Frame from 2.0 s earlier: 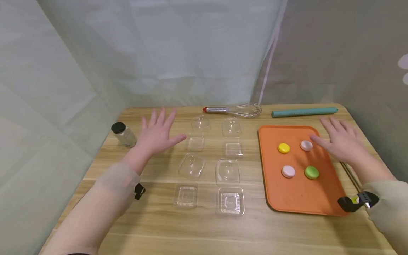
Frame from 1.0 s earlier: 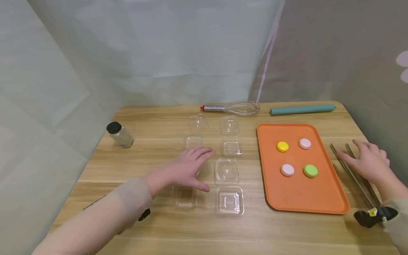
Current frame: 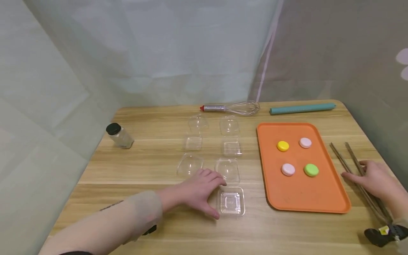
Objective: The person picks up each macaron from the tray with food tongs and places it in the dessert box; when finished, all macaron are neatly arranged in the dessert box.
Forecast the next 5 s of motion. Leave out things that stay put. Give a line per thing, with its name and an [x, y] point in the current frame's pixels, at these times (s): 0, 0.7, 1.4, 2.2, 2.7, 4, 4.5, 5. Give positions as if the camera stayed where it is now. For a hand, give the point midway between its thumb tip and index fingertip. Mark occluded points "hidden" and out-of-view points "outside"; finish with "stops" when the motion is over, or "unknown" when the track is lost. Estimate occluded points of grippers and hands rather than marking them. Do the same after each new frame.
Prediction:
metal food tongs: [359, 178] [364, 173] [349, 170] [348, 177] [347, 179] [289, 190] [284, 198] [281, 198]
green macaron: [311, 170] [311, 170] [311, 170] [311, 170] [311, 169] [247, 186] [238, 200] [237, 202]
right hand: [347, 168] [351, 167] [335, 171] [334, 179] [333, 183] [269, 193] [259, 202] [257, 203]

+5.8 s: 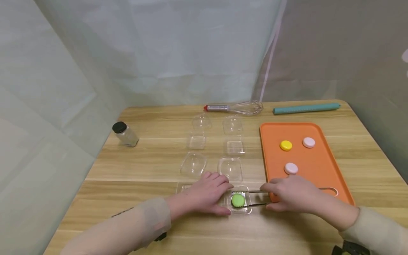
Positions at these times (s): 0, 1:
metal food tongs: [282, 196] [321, 164]
left hand: [225, 200] [221, 146]
right hand: [258, 200] [304, 168]

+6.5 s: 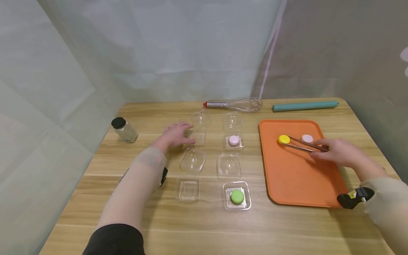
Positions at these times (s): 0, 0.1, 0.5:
metal food tongs: [314, 147] [312, 145] [287, 134]
yellow macaron: [284, 140] [282, 136] [258, 128]
right hand: [305, 151] [303, 148] [278, 138]

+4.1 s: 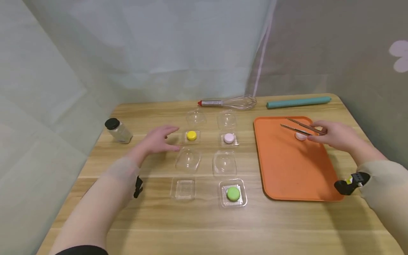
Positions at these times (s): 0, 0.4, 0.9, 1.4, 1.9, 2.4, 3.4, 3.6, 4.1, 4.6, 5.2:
metal food tongs: [315, 131] [324, 135] [328, 141] [326, 144] [326, 143] [317, 143] [258, 154] [250, 159] [233, 168] [219, 175] [218, 177]
pale pink macaron: [301, 135] [301, 135] [301, 135] [301, 134] [301, 134] [289, 134] [224, 155] [212, 162] [195, 175] [185, 187] [184, 188]
left hand: [172, 139] [174, 157] [176, 177] [176, 188] stops
right hand: [302, 133] [315, 137] [319, 143] [318, 147] [318, 147] [306, 146] [244, 157] [233, 163] [216, 173] [203, 182] [202, 184]

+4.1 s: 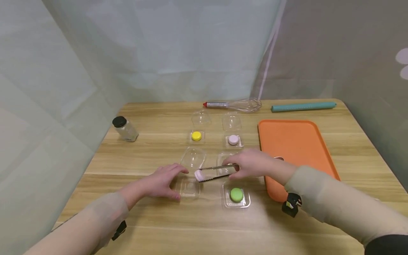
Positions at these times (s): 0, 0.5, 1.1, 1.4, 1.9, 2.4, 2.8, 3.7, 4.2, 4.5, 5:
metal food tongs: [237, 169] [223, 176] [221, 178] [222, 177] [245, 166] [275, 142] [298, 135] [342, 138] [353, 150] [353, 158] [351, 162]
pale pink macaron: [199, 175] [189, 186] stops
left hand: [178, 186] [178, 186] [178, 186] [178, 186] [178, 187] [177, 187] [177, 187] [187, 170] [191, 167] [194, 167] [196, 166]
right hand: [220, 173] [207, 182] [206, 184] [206, 185] [225, 170] [262, 144] [285, 138] [329, 132] [344, 142] [343, 148] [339, 150]

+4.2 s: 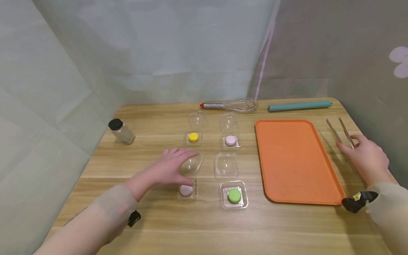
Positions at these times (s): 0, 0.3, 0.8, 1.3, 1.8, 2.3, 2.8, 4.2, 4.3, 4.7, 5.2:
metal food tongs: [349, 148] [349, 156] [348, 161] stops
clear plastic dessert box lid: [226, 165] [226, 165] [226, 165] [226, 165] [226, 165] [226, 165] [227, 164] [230, 157] [231, 158] [233, 160] [233, 161]
left hand: [188, 169] [191, 168] [193, 167] [195, 164] [208, 157] [214, 162] [216, 163] [218, 158] [219, 158] stops
right hand: [341, 140] [340, 146] [336, 149] [335, 140] [268, 141] [233, 157] [226, 161] [233, 144] [231, 145] [229, 147] [231, 151]

